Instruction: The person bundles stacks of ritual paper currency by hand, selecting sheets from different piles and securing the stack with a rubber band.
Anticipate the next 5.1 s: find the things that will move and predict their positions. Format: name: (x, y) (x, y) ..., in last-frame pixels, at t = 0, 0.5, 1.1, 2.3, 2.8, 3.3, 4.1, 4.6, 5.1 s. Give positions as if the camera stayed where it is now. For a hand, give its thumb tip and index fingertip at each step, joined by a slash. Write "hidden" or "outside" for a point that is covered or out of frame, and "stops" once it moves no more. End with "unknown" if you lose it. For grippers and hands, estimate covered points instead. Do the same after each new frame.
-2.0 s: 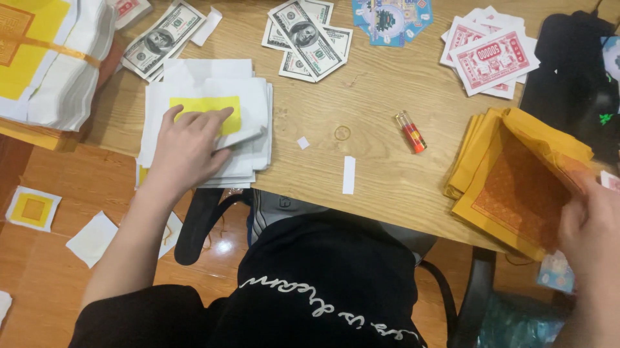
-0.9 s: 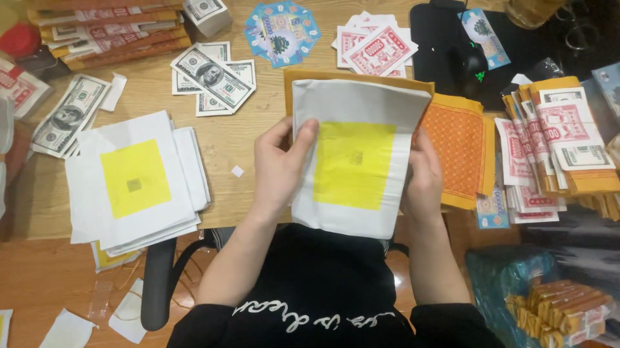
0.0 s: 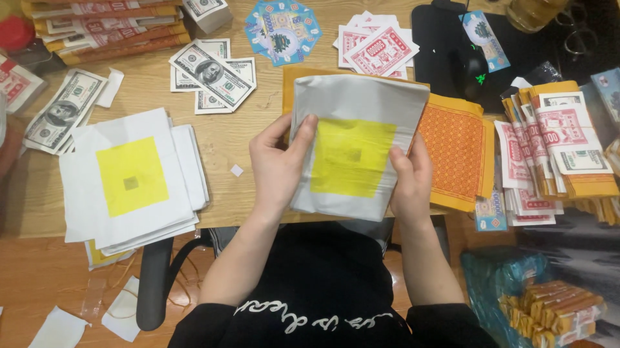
white joss paper sheets with yellow square: (355, 153) (359, 158) (373, 199) (449, 214) (373, 208) (290, 147) (155, 126) (168, 125) (169, 129)
orange patterned joss paper sheets: (339, 73) (355, 87) (379, 173) (382, 196) (348, 197) (268, 163) (141, 147) (153, 148) (150, 148)
imitation hundred-dollar bills: (211, 73) (211, 73) (211, 73) (211, 73) (211, 73) (211, 73) (203, 68) stops
left hand: (314, 120)/(313, 116) (319, 135)/(280, 92) (351, 194)/(357, 166) (284, 209)/(312, 183) (332, 181)/(342, 165) (261, 153)/(252, 136) (126, 146)/(122, 135) (137, 146)/(135, 134) (135, 145)/(134, 134)
right hand: (396, 147)/(400, 119) (404, 152)/(408, 125) (406, 190)/(388, 177) (476, 160)/(426, 172) (376, 105)/(351, 93) (292, 106)/(285, 89) (217, 82)/(209, 63) (195, 79)/(213, 70) (218, 76)/(210, 69)

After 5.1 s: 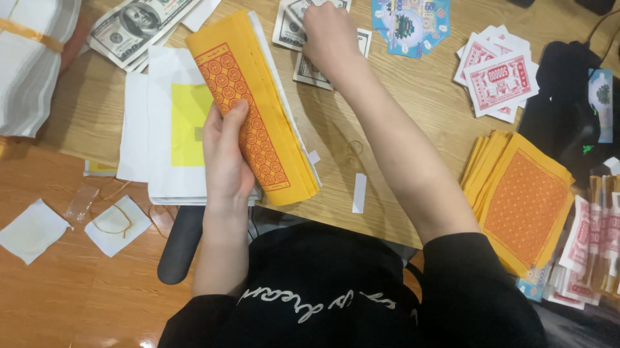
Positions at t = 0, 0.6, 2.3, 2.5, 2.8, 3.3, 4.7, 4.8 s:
white joss paper sheets with yellow square: (283, 97) (322, 127) hidden hidden hidden hidden hidden hidden
orange patterned joss paper sheets: (254, 111) (290, 129) (301, 129) (307, 131) (319, 136) (337, 154) (359, 146) (376, 142)
imitation hundred-dollar bills: (308, 17) (352, 45) (314, 131) (316, 136) (329, 142) (345, 165) (371, 152) (391, 146)
blue ritual banknotes: (409, 21) hidden hidden hidden (359, 144) (361, 140) (384, 137) (403, 126)
red and white ritual banknote: (501, 82) (501, 82) (501, 82) (501, 82) (501, 82) (501, 82) (541, 86) (522, 116)
left hand: (243, 104)/(240, 87) (280, 113)/(279, 98) (297, 135)/(294, 100) (303, 136)/(302, 104) (317, 144)/(317, 110) (333, 161)/(331, 125) (357, 149)/(359, 114) (374, 142)/(374, 114)
right hand: (323, 38)/(316, 26) (358, 38)/(352, 36) unknown

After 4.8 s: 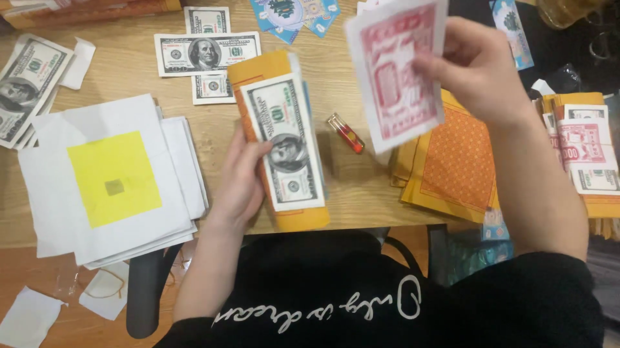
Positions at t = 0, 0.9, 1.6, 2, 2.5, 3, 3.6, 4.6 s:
orange patterned joss paper sheets: (277, 142) (325, 164) (332, 173) (335, 178) (336, 182) (326, 176) (132, 171) (302, 205)
imitation hundred-dollar bills: (285, 144) (328, 170) (337, 179) (344, 186) (344, 189) (333, 149) (141, 178) (305, 209)
red and white ritual banknote: (399, 75) (396, 197) (401, 179) (374, 196) (379, 204) (342, 188) (161, 182) (316, 211)
rubber band: (279, 152) (279, 152) (279, 152) (279, 152) (279, 152) (279, 152) (279, 152) (335, 169)
left hand: (271, 145)/(268, 116) (313, 164)/(320, 126) (320, 174)/(325, 142) (321, 180)/(320, 144) (338, 178)/(327, 153) (328, 176)/(320, 148) (126, 178)/(120, 153) (301, 188)/(304, 179)
right hand: (416, 63)/(410, 41) (365, 174)/(339, 141) (386, 183)/(403, 143) (363, 200)/(382, 166) (376, 194)/(391, 171) (327, 236)/(352, 165) (304, 162)/(298, 150) (324, 174)/(320, 166)

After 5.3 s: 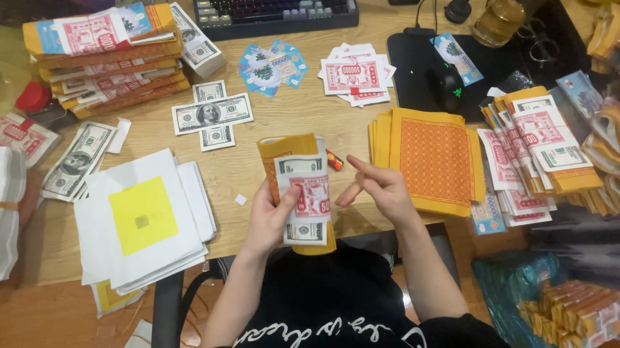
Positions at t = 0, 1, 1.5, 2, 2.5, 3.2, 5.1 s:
orange patterned joss paper sheets: (297, 193) (315, 161) (342, 181) (344, 160) (311, 165) (551, 186) hidden
imitation hundred-dollar bills: (303, 198) hidden hidden (342, 162) (318, 174) hidden hidden
red and white ritual banknote: (310, 196) (334, 165) (331, 160) (348, 164) (325, 176) (555, 196) hidden
rubber band: (347, 198) (338, 186) hidden hidden hidden hidden hidden
left hand: (301, 188)/(300, 177) (335, 192)/(331, 199) (276, 188)/(295, 179) (323, 166)/(311, 134) (301, 162)/(309, 149) (319, 185)/(325, 179) (90, 211)/(91, 203)
right hand: (357, 182)/(345, 158) (337, 182)/(339, 182) (345, 197)/(359, 177) (354, 155)/(357, 151) (338, 220)/(333, 175) (572, 243)/(566, 192) (447, 157)/(469, 174)

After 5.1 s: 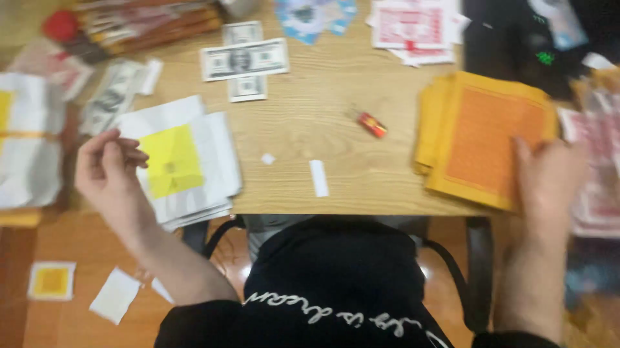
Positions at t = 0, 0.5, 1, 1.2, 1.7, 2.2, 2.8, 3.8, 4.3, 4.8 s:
white joss paper sheets with yellow square: (170, 162) (168, 154) (170, 142) (205, 130) (391, 159) (400, 152) (398, 162) (416, 196) (406, 174) (382, 228)
orange patterned joss paper sheets: (489, 140) (483, 139) (493, 139) (495, 135) (465, 85) (431, 82) (433, 96) (417, 176) (406, 128) (408, 195)
left hand: (115, 144)/(116, 135) (156, 156)/(114, 145) (137, 146)/(135, 131) (164, 127)/(147, 92) (358, 119)/(358, 122) (366, 125)/(361, 122) (362, 138)/(354, 134) (388, 189)/(409, 171) (355, 174)/(358, 148) (328, 183)/(351, 182)
right hand: (515, 138)/(539, 162) (524, 138)/(518, 146) (558, 113)/(536, 108) (527, 126)/(581, 95) (447, 165)/(467, 128) (477, 169)/(477, 117) (463, 167)/(483, 131) (451, 213)/(431, 192) (464, 159)/(462, 127) (473, 187)/(454, 174)

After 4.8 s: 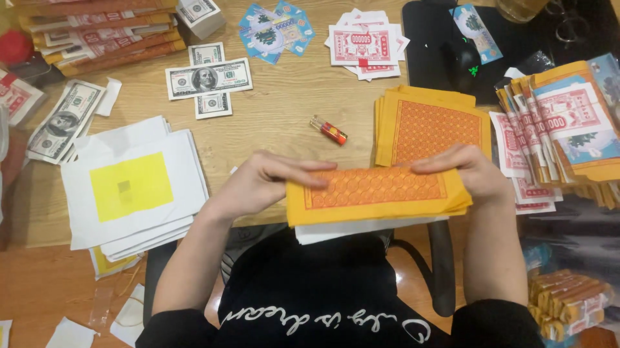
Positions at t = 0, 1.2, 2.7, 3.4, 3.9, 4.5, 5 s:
white joss paper sheets with yellow square: (358, 229) (376, 202) (284, 150) (275, 147) (233, 135) (181, 121) (192, 129)
orange patterned joss paper sheets: (378, 193) (361, 196) (259, 156) (248, 152) (219, 127) (157, 144) (164, 142)
blue ritual banknotes: (270, 32) (270, 32) (272, 38) (258, 83) (243, 129) (167, 144) (172, 143)
imitation hundred-dollar bills: (208, 78) (208, 78) (208, 78) (208, 78) (208, 78) (189, 75) (194, 74)
left hand: (303, 189)/(325, 184) (358, 166)/(366, 165) (257, 149)/(268, 144) (249, 140)/(256, 137) (229, 123)/(231, 119) (161, 151)/(158, 141) (164, 149)/(166, 140)
right hand: (432, 181)/(415, 171) (399, 100)/(376, 87) (280, 34)/(291, 20) unknown

